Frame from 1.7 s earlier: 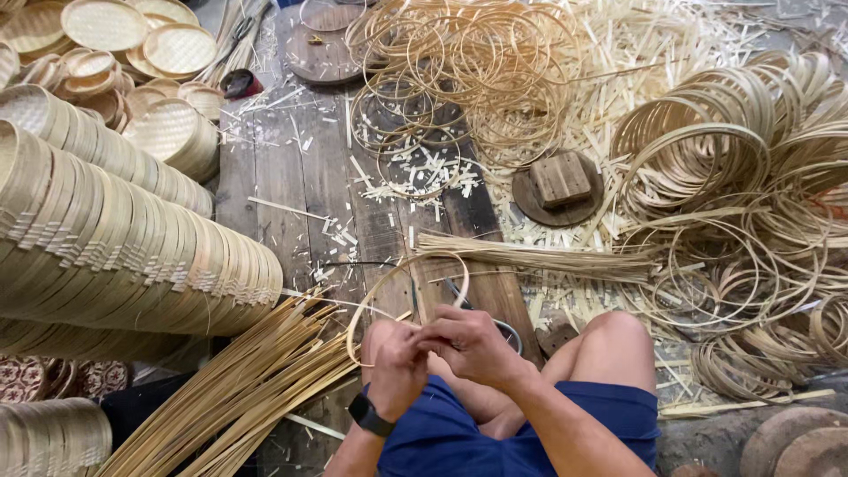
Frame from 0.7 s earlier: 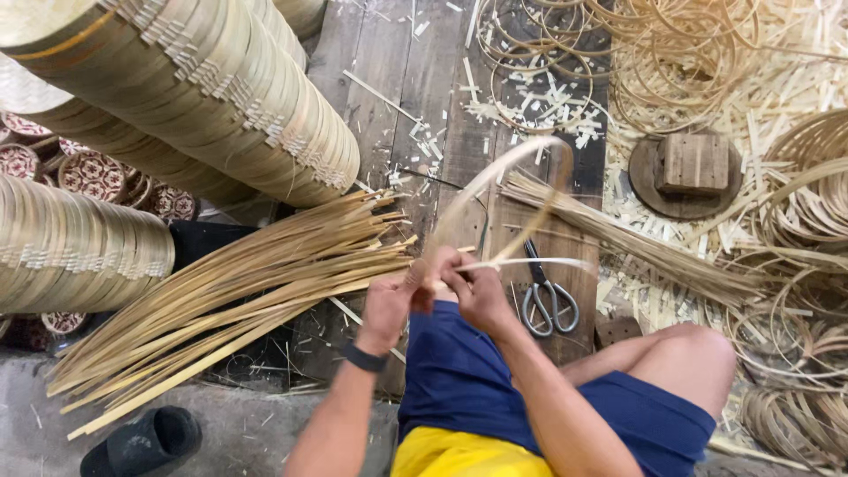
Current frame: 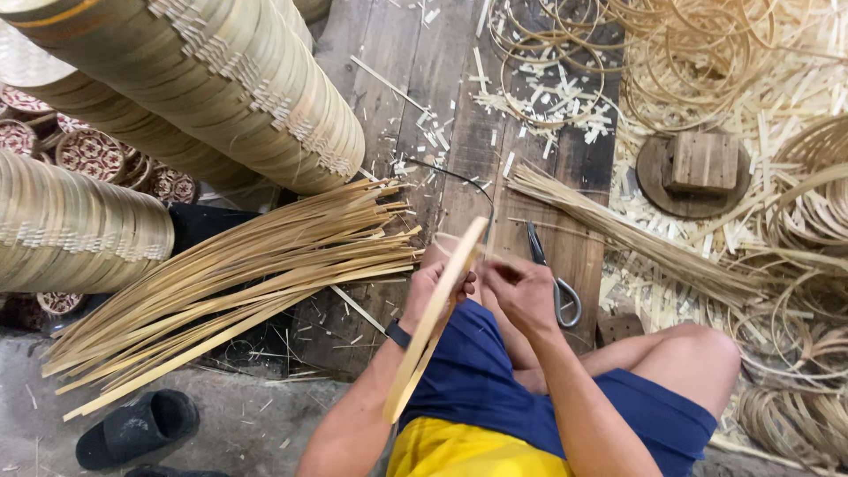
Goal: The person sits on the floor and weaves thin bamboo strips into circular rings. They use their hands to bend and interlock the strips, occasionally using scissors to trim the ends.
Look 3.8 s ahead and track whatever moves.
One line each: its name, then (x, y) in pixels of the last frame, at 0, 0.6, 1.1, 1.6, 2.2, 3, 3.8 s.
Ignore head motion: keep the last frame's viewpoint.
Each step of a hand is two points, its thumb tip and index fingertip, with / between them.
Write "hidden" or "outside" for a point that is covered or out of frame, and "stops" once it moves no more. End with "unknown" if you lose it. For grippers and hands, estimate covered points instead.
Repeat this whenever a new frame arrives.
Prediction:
bamboo strip ring: (435, 318) (462, 340) (534, 266) (515, 259) (422, 187) (540, 370) hidden
thin bamboo binding strip: (480, 254) (484, 242) (497, 238) (478, 332) (753, 229) (470, 356) hidden
left hand: (460, 270)/(466, 270) (459, 257)/(463, 267) (490, 277)/(496, 263) (463, 242)/(465, 235) (457, 258)/(453, 252) (489, 272)/(484, 314) (367, 285)/(367, 280)
right hand: (485, 272)/(484, 269) (503, 280)/(494, 270) (514, 280)/(510, 295) (486, 394)/(520, 401) (653, 312)/(662, 312) (492, 325)/(505, 318) (572, 267)/(566, 279)

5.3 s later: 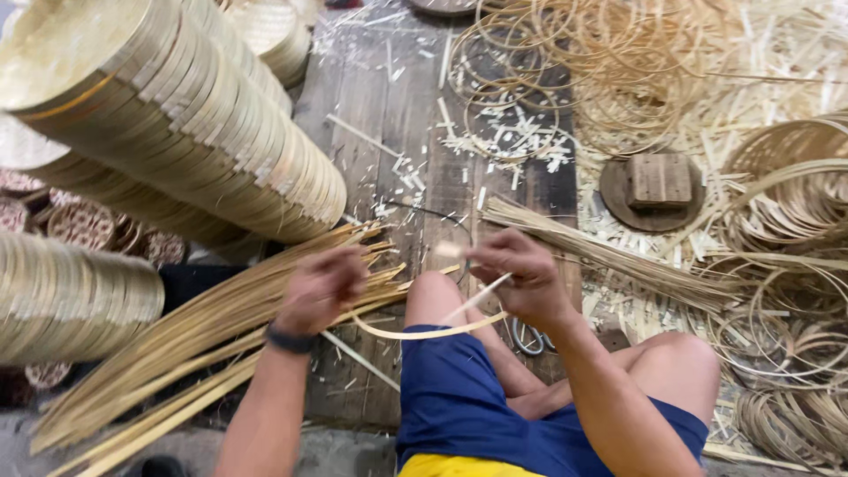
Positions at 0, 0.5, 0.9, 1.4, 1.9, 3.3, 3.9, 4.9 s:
bamboo strip ring: (417, 311) (425, 306) (426, 313) (478, 317) (464, 227) (471, 255) (553, 325) (470, 257)
thin bamboo binding strip: (480, 294) (426, 332) (428, 354) (476, 308) (520, 265) (475, 249) (474, 254) (461, 235)
left hand: (331, 283)/(352, 257) (435, 275)/(434, 289) (446, 293)/(446, 305) (436, 287)/(448, 300) (431, 277)/(443, 279) (477, 295)/(472, 298) (502, 333)/(507, 339) (476, 312)/(485, 307)
right hand: (491, 267)/(476, 255) (474, 294)/(438, 284) (472, 299)/(458, 292) (521, 274)/(533, 291) (557, 268)/(549, 276) (486, 285)/(487, 268) (479, 283)/(480, 294) (500, 311)/(495, 295)

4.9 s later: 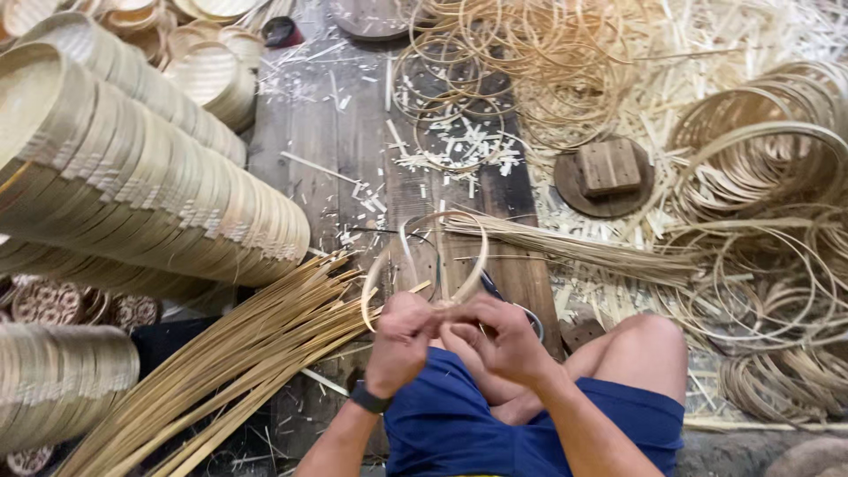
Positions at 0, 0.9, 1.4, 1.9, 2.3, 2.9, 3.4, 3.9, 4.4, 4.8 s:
bamboo strip ring: (424, 272) (428, 279) (432, 291) (371, 348) (417, 385) (450, 395) (424, 381) (388, 299) (441, 300) (433, 274)
thin bamboo binding strip: (411, 252) (409, 366) (416, 309) (421, 311) (424, 313) (431, 316) (377, 312) (388, 332) (399, 355) (428, 371)
left hand: (438, 325)/(446, 319) (421, 324)/(431, 319) (375, 329)/(372, 320) (386, 325)/(392, 321) (401, 320)/(403, 332) (398, 326)/(419, 335) (409, 331)/(427, 345) (345, 286)/(341, 285) (399, 306)/(402, 293) (411, 307)/(412, 295)
right hand: (460, 320)/(454, 306) (436, 333)/(432, 317) (374, 322)/(371, 331) (397, 329)/(397, 327) (418, 326)/(420, 311) (423, 338)/(427, 326) (435, 339)/(435, 333) (486, 284)/(479, 284) (404, 386)/(428, 398) (432, 399)/(461, 406)

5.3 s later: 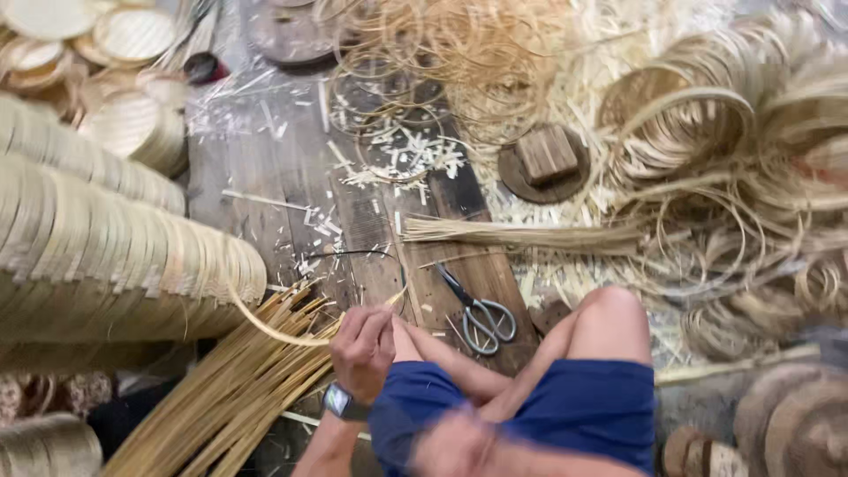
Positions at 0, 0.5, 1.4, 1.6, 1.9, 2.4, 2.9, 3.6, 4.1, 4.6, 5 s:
bamboo strip ring: (311, 291) (463, 407) (459, 380) (441, 338) hidden hidden hidden hidden hidden hidden hidden
bamboo strip ring: hidden hidden hidden hidden hidden hidden hidden (200, 334) (206, 345) (364, 333) (410, 354)
thin bamboo binding strip: hidden hidden hidden hidden hidden (408, 277) (491, 291) (503, 286) (512, 282) (492, 292) (473, 303)
long flat bamboo strip: hidden hidden hidden hidden hidden hidden (324, 337) (246, 420) stops
left hand: (392, 311)/(391, 303) (387, 337)/(399, 334) (348, 314)/(353, 320) (323, 353)/(305, 336) (314, 370)/(307, 362) (343, 315)/(342, 303) (383, 325)/(370, 302) (198, 248)/(199, 235) outside (8, 460)/(15, 429) (96, 417)/(115, 413)
right hand: (429, 401)/(430, 386) (411, 357)/(408, 351) (446, 309)/(447, 304) (469, 264)/(469, 259) (465, 219)/(462, 215) (412, 316)/(413, 294) (458, 285)/(453, 287) (438, 318)/(435, 320) (486, 262)/(479, 252) (582, 246)/(588, 240) (609, 217)/(599, 214)

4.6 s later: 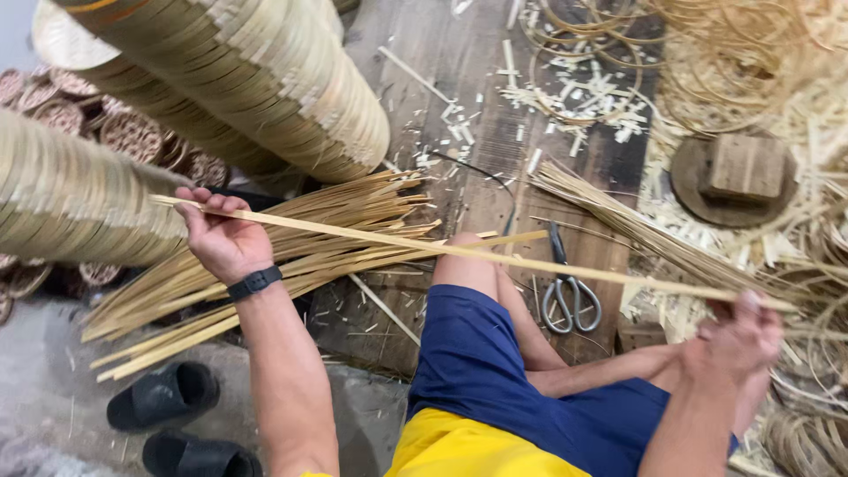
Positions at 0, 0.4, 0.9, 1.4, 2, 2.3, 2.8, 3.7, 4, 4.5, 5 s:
bamboo strip ring: (470, 254) (510, 297) (477, 273) (473, 284) (537, 253) (537, 252) (540, 252) (554, 286) (561, 301) (554, 285) (549, 228)
thin bamboo binding strip: (626, 285) (605, 285) (575, 283) (563, 293) (559, 302) (569, 303) (583, 308) (596, 247) (595, 251) (598, 278) (574, 279)
left hand: (177, 203)/(186, 183) (245, 204)/(260, 209) (445, 245)/(454, 246) (495, 265)/(498, 270) (504, 283)/(510, 291) (502, 287)/(514, 284) (504, 291)/(518, 291) (497, 256)/(512, 261) (496, 258)/(506, 266) (505, 274)/(505, 294) (507, 271)/(516, 278)
right hand: (743, 291)/(755, 289) (814, 279)/(801, 268) (544, 265)/(525, 255) (540, 286)/(512, 270) (520, 286)/(518, 284) (522, 287)/(515, 287) (523, 292)/(519, 291) (529, 241)/(520, 246) (528, 246)/(523, 256) (532, 263)/(524, 261) (585, 271)/(559, 260)

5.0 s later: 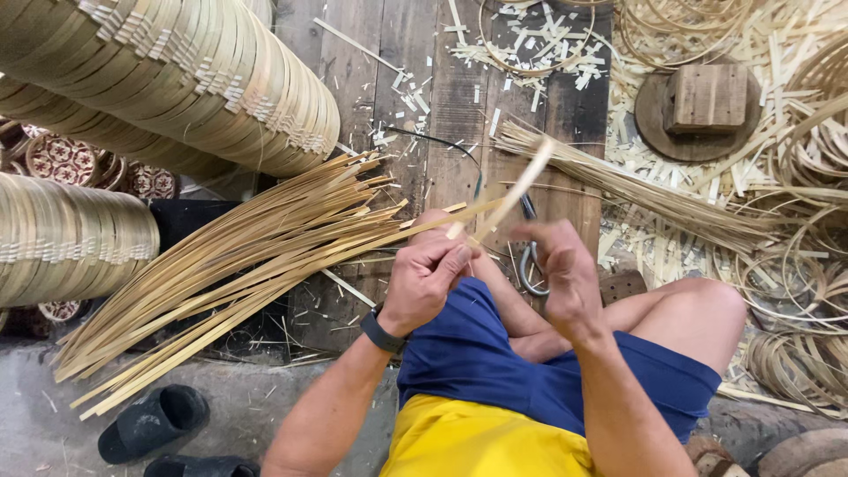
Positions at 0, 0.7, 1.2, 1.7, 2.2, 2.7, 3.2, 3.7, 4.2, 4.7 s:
bamboo strip ring: (504, 199) (499, 193) (574, 245) (552, 223) (565, 213) (558, 206) (616, 296) (529, 194) (583, 248) (528, 190)
thin bamboo binding strip: (536, 249) (506, 255) (516, 249) (546, 255) (582, 263) (591, 251) (544, 287) (420, 221) (629, 266) (432, 242)
left hand: (467, 251)/(478, 256) (462, 247)/(474, 249) (514, 276)/(520, 288) (528, 257)/(535, 261) (501, 246)/(511, 256) (502, 245)/(512, 254) (542, 311)/(545, 321) (508, 262)/(519, 254) (519, 282)/(528, 291) (506, 260)/(514, 253)
right hand: (545, 238)/(518, 231) (520, 260)/(526, 261) (522, 238)/(530, 233) (557, 268)/(555, 265) (578, 293)/(571, 300) (582, 287)/(568, 286) (555, 228)/(555, 239) (530, 276)/(532, 259) (544, 261)/(536, 270) (530, 266)/(532, 255)

